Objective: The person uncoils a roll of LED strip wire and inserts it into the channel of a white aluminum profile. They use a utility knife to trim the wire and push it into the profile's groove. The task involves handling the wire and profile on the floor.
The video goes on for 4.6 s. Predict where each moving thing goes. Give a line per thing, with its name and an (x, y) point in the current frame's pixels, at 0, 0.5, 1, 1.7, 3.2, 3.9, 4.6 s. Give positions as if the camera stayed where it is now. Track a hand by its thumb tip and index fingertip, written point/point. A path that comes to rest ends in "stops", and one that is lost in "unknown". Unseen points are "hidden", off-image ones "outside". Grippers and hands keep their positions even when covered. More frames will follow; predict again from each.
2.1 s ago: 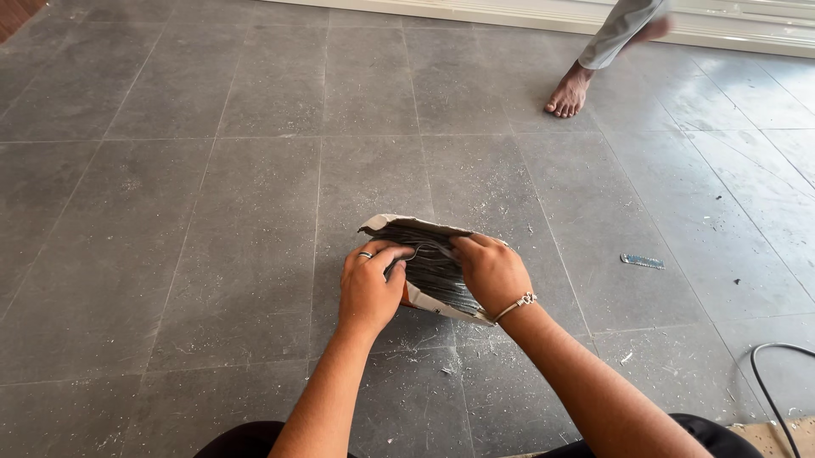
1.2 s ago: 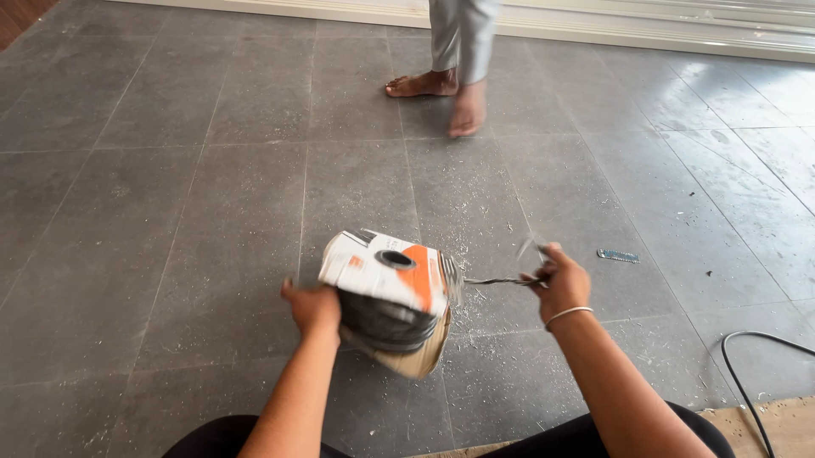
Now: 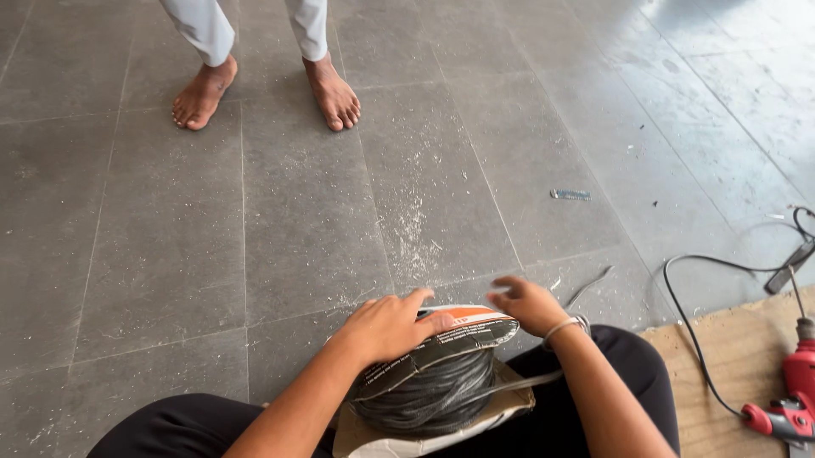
cardboard spool of weather strip: (430, 379) (374, 273) (308, 246) (278, 221) (247, 200) (286, 277) (292, 205)
long gray flexible strip: (541, 378) (463, 222) (568, 224) (517, 242) (443, 284) (536, 239) (464, 270)
left hand: (449, 322)/(424, 298) (336, 225)/(315, 218) (232, 203)/(251, 182) (198, 214)/(228, 188) (174, 215)/(202, 182) (226, 241)/(269, 220) (222, 202)/(261, 183)
right hand: (489, 291)/(493, 280) (488, 245)/(481, 260) (604, 147)/(595, 151) (374, 201)/(374, 184) (502, 207)/(495, 217) (390, 242)/(370, 247) (556, 126)/(529, 150)

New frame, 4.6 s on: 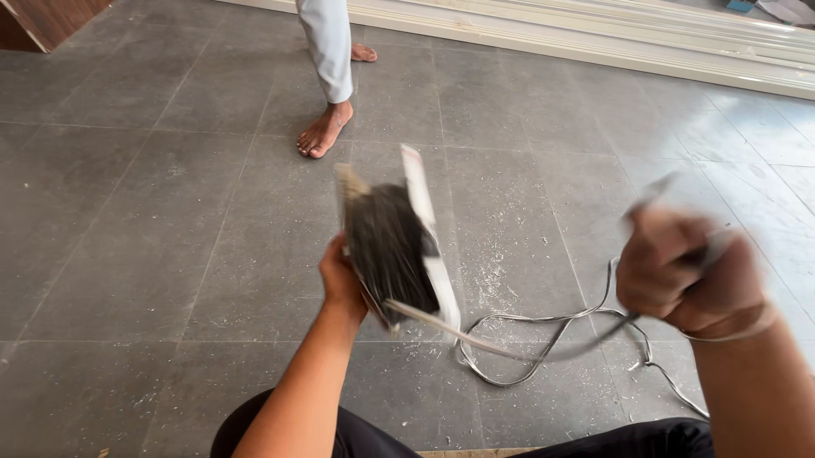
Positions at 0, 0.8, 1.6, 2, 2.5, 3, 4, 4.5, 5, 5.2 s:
cardboard spool of weather strip: (395, 248) (415, 331) (352, 230) (401, 318) (386, 250) (386, 254) (398, 305) (423, 311) (386, 257) (373, 237)
long gray flexible strip: (560, 341) (583, 339) (585, 344) (620, 330) (598, 343) (605, 346) (614, 343) (619, 338) (617, 343) (597, 378)
left hand: (341, 235)/(372, 224) (347, 258)/(388, 248) (307, 226)/(338, 200) (348, 261)/(385, 245) (334, 232)/(355, 217) (351, 233)/(387, 222) (335, 244)/(364, 221) (393, 261)/(417, 244) (331, 238)/(336, 227) (317, 236)/(316, 215)
right hand: (683, 226)/(654, 243) (517, 200)/(481, 208) (668, 269)/(662, 285) (512, 252)/(474, 257) (685, 221)/(655, 210) (567, 264)/(546, 276) (583, 180)/(572, 165) (662, 84)/(642, 92) (735, 227)/(728, 214) (541, 292)/(537, 274)

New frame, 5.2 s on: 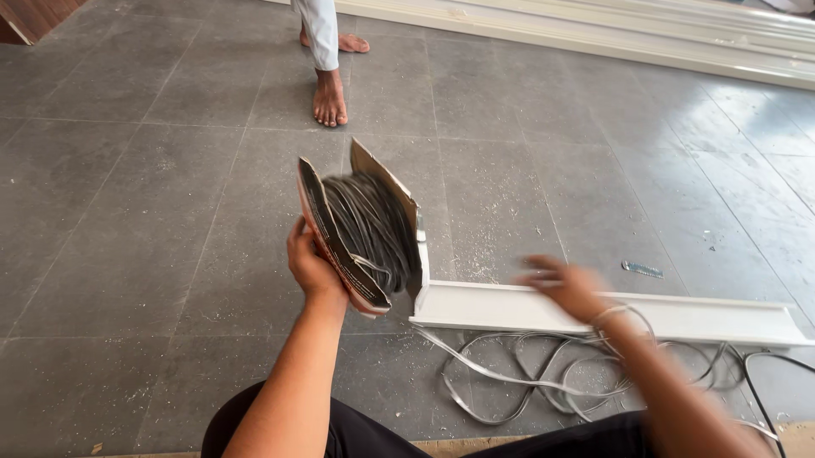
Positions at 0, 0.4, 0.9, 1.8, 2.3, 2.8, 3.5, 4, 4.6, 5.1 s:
cardboard spool of weather strip: (363, 232) (307, 218) (351, 258) (316, 222) (396, 286) (398, 319) (352, 249) (377, 277) (330, 233) (340, 242)
long gray flexible strip: (586, 371) (603, 371) (608, 373) (612, 370) (612, 370) (612, 370) (582, 371) (608, 350) (594, 364) (617, 361)
left hand: (306, 231)/(306, 210) (251, 240)/(261, 210) (294, 225)/(313, 206) (275, 234)/(296, 206) (352, 243)/(370, 224) (366, 268)/(396, 252) (292, 232)/(302, 216) (323, 228)/(335, 211) (274, 234)/(302, 217) (275, 236)/(277, 216)
right hand: (532, 286)/(528, 268) (401, 316)/(393, 322) (712, 226)/(716, 219) (427, 269)/(386, 285) (477, 164)/(465, 152) (448, 240)/(415, 265) (532, 318)/(536, 323) (711, 208)/(699, 198) (570, 254)/(583, 243) (401, 243)/(398, 256)

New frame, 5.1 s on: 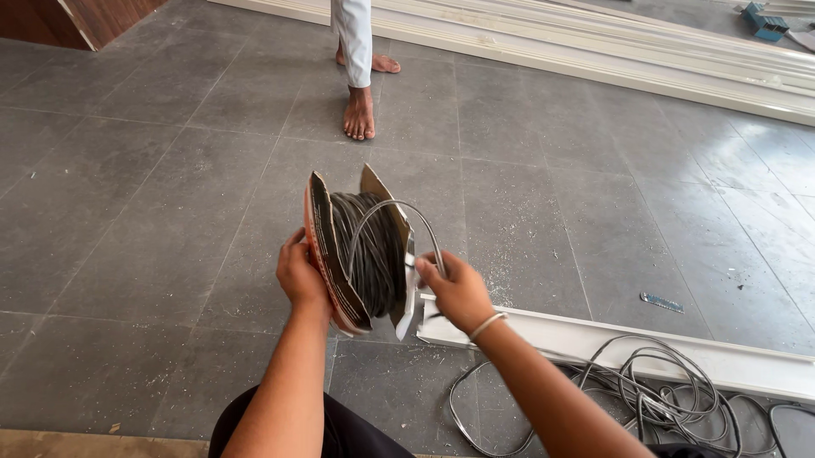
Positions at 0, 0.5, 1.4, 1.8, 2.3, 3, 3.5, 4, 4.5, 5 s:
cardboard spool of weather strip: (362, 252) (353, 244) (357, 238) (341, 219) (330, 238) (759, 265) outside outside stops
long gray flexible strip: (637, 394) (599, 400) (650, 393) (655, 393) stops
white aluminum profile: (618, 351) (618, 351) (618, 351) (618, 351) (618, 351) (618, 351) (586, 352) (469, 334) (363, 321) (333, 295)
left hand: (301, 241)/(304, 222) (305, 235)/(324, 217) (303, 242)/(323, 218) (308, 233)/(336, 210) (278, 243)/(297, 222) (687, 279)/(662, 229) (497, 375)/(512, 311) (376, 342)/(400, 287) (362, 333)/(391, 285) (368, 289)/(364, 260)
right hand: (422, 257)/(418, 270) (514, 313)/(521, 322) (471, 325)/(472, 276) (440, 329)/(445, 314) outside/(810, 270) (779, 338)/outside outside (523, 367)/(518, 338) (568, 373)/(566, 347) (539, 283)/(543, 260)

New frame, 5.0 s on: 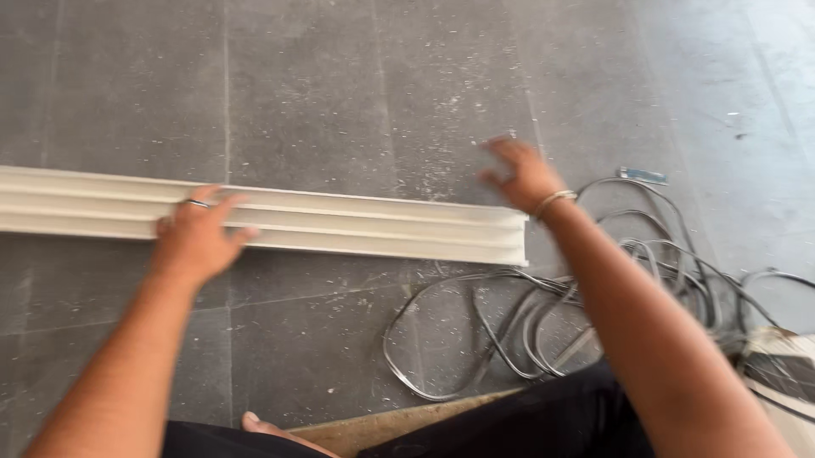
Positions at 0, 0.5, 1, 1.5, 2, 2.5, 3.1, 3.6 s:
long gray flexible strip: (599, 293) (599, 293) (605, 292) (661, 276) (670, 240) (682, 240) (752, 238) (759, 327)
white aluminum profile: (242, 219) (232, 229) (228, 234) (200, 229) stops
small blue blade: (643, 176) (525, 161) (440, 148) stops
left hand: (256, 227)/(242, 188) (248, 240)/(220, 199) (279, 260)/(265, 216) (456, 260)/(437, 261) (558, 269)/(564, 227) (589, 317)/(596, 308) (443, 189)/(454, 175) (384, 262)/(373, 259)
right hand: (482, 177)/(486, 144) (501, 199)/(509, 166) (541, 255)/(562, 231) (716, 161)/(695, 150) outside (639, 379)/(665, 354) (623, 288)/(641, 254) (412, 283)/(409, 260)

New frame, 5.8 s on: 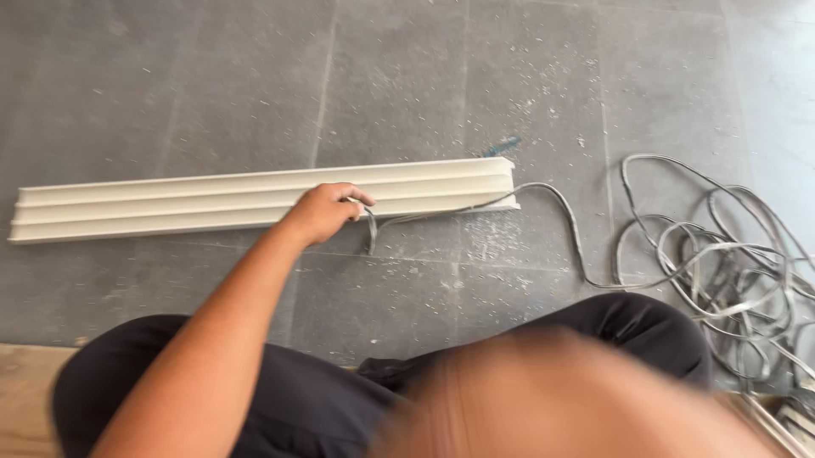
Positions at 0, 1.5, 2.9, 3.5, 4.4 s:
long gray flexible strip: (707, 261) (723, 269) (722, 247) (722, 263) (727, 271)
white aluminum profile: (265, 200) (265, 200) (265, 200) (265, 200) (300, 214)
left hand: (358, 213)/(369, 206) (360, 247)/(358, 246) (366, 226)/(363, 237) (501, 200)/(498, 194) (488, 209)/(491, 209)
right hand: (476, 441)/(412, 430) (539, 218)/(544, 226) (601, 228)/(606, 233) (525, 202)/(520, 202) (518, 215)/(514, 215)

